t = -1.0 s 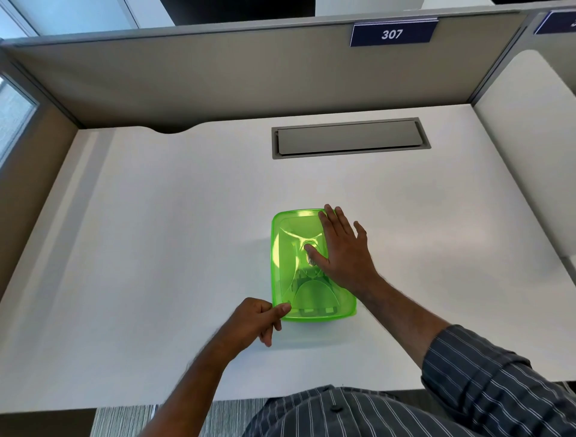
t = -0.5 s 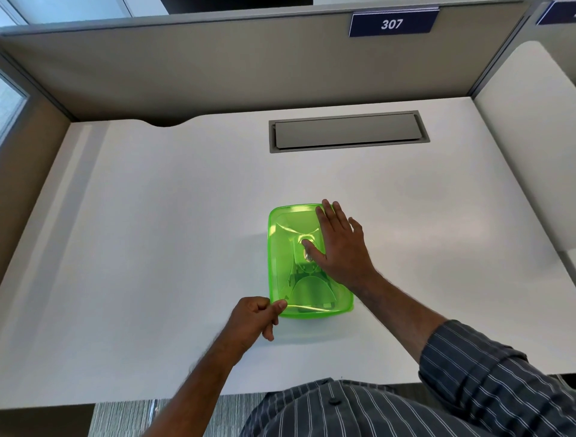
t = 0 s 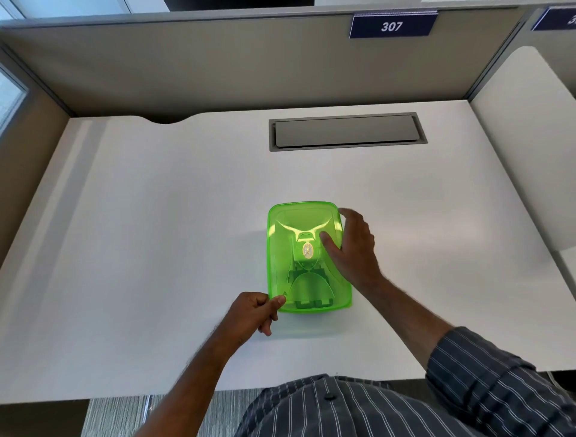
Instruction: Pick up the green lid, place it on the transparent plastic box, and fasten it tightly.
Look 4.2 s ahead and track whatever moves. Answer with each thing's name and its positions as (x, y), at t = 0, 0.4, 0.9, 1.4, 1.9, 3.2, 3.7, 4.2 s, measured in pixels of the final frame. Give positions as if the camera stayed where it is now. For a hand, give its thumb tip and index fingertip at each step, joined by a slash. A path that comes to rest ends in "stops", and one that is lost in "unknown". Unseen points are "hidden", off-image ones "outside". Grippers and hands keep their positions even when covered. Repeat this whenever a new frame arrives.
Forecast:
transparent plastic box with green lid: (308, 257) (308, 256) (308, 256) (306, 256) (307, 256) (366, 223) (361, 189) (351, 159)
left hand: (282, 297)/(274, 321) (283, 297)/(277, 319) (282, 292)/(271, 316) (270, 262)/(265, 259) (268, 252)/(265, 248) (342, 242)/(337, 244) (353, 214)/(352, 216) (351, 185)/(353, 185)
right hand: (323, 236)/(339, 216) (338, 293)/(352, 309) (338, 295)/(350, 307) (341, 268)/(353, 282) (342, 256)/(345, 258) (402, 200)/(393, 199) (381, 155)/(372, 158) (363, 129)/(356, 132)

